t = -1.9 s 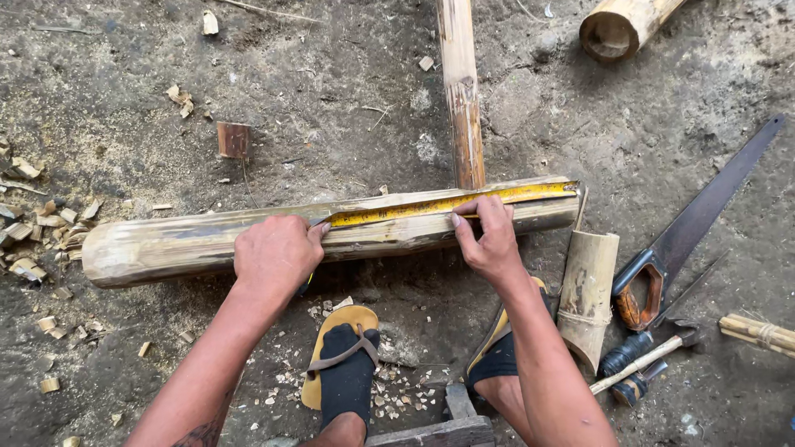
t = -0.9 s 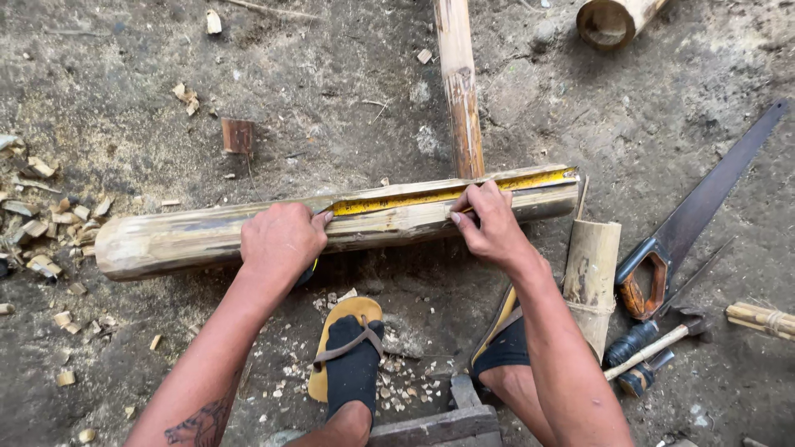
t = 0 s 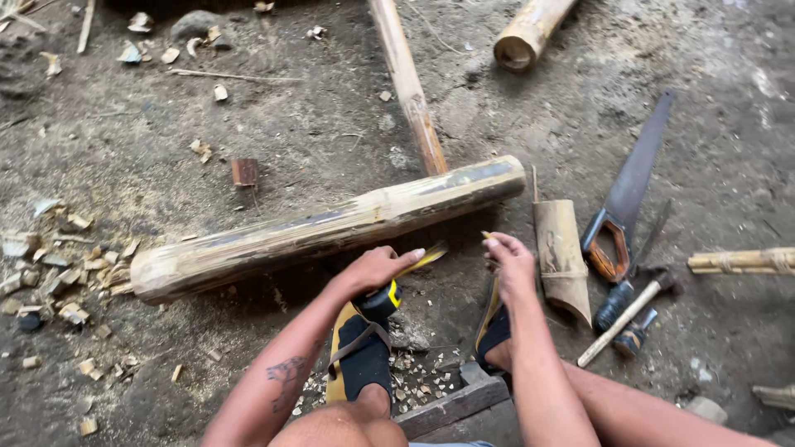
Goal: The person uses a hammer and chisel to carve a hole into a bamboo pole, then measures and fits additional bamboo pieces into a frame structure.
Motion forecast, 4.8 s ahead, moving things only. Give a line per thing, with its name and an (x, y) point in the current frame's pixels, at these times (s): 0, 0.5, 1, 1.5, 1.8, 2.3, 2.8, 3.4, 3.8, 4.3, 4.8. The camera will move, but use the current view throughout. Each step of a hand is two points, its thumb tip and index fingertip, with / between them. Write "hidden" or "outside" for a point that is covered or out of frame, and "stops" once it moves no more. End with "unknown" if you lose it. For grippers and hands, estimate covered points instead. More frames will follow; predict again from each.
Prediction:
black and yellow tape measure: (380, 299) (422, 278) (309, 253) stops
yellow pencil: (489, 237) (444, 238) (570, 154) hidden hidden hidden hidden hidden hidden hidden hidden
left hand: (420, 253)/(391, 266) (423, 273)/(408, 257) (618, 23)/(594, 45) unknown
right hand: (493, 242)/(492, 235) (450, 253)/(468, 244) (629, 59)/(604, 60) unknown

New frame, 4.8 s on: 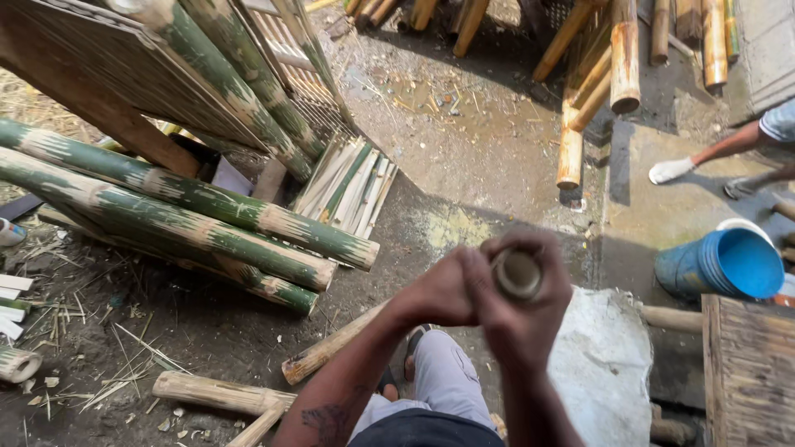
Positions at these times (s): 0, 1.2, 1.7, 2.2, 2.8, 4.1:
long slim tan bamboo pole: (517, 273) (249, 413) outside outside (22, 431) (68, 444)
left hand: (503, 302)/(517, 267) outside outside outside outside outside
right hand: (458, 249)/(484, 239) outside outside outside outside outside

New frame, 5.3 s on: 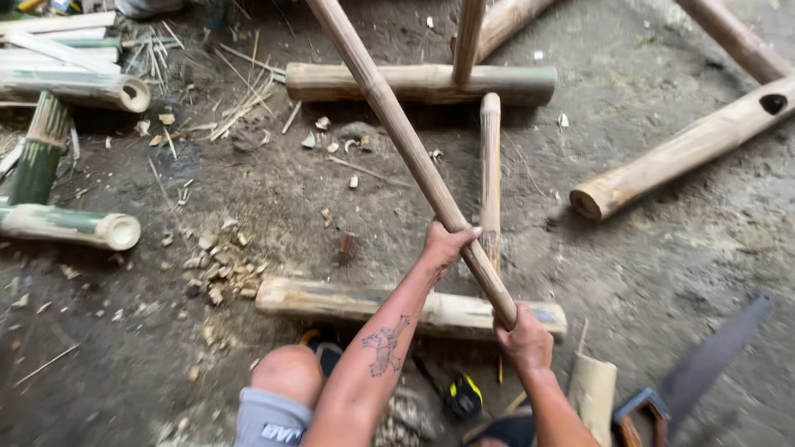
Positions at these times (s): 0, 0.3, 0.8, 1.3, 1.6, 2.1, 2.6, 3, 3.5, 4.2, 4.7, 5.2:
yellow pencil: (501, 370) (501, 370) (489, 350) (480, 355) hidden hidden hidden hidden hidden hidden (443, 350) (445, 347)
long slim tan bamboo pole: (410, 149) (443, 204) (427, 299) (426, 266) (467, 257) (452, 255) (406, 258) (418, 269) (430, 279) (439, 364) stops
left hand: (476, 232)/(467, 229) (463, 219)/(448, 211) (458, 301)/(443, 286) (455, 291)/(448, 277) (480, 304)/(472, 272) (436, 350)/(425, 320) (418, 361)/(397, 340) (439, 405)/(397, 370) (466, 362)/(450, 350) (466, 374)/(453, 357) (483, 385)/(469, 372) (474, 382)/(466, 376)
right hand: (494, 318)/(514, 311) (458, 307)/(472, 292) (492, 356)/(501, 349) (479, 358)/(481, 358) (487, 320)/(479, 323) (404, 330)/(417, 317) (410, 350)/(422, 330) (416, 357)/(430, 337) (427, 357)/(437, 342) (443, 348)/(461, 317) (435, 349)/(435, 329) (433, 347)/(442, 324)

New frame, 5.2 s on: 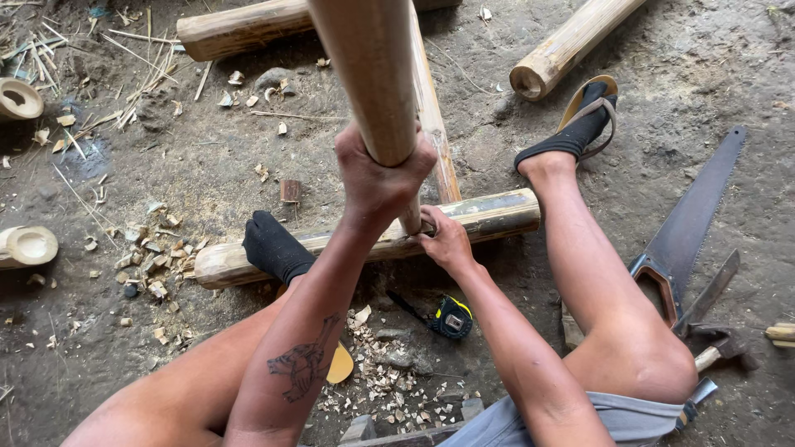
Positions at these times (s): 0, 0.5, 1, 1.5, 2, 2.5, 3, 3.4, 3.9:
yellow pencil: (426, 225) (434, 229) (435, 231) (461, 222) hidden hidden hidden hidden (441, 223)
long slim tan bamboo pole: (385, 124) (425, 136) (437, 142) (445, 143) (441, 142) (448, 135) (432, 132) (441, 135) (439, 147)
left hand: (429, 141)/(417, 136) (455, 147)/(443, 127) (463, 154)/(450, 125) (468, 155)/(450, 132) (463, 160)/(448, 124) (464, 163)/(441, 121) (454, 158)/(430, 126) (462, 154)/(441, 122) (460, 160)/(439, 123)
right hand: (417, 237)/(418, 206) (425, 239)/(422, 211) (420, 240)/(421, 223) (456, 210)/(451, 204) (434, 194)/(434, 176) (406, 169)/(404, 147) (413, 164)/(412, 146) (412, 161)/(411, 144) (436, 229)/(432, 229)

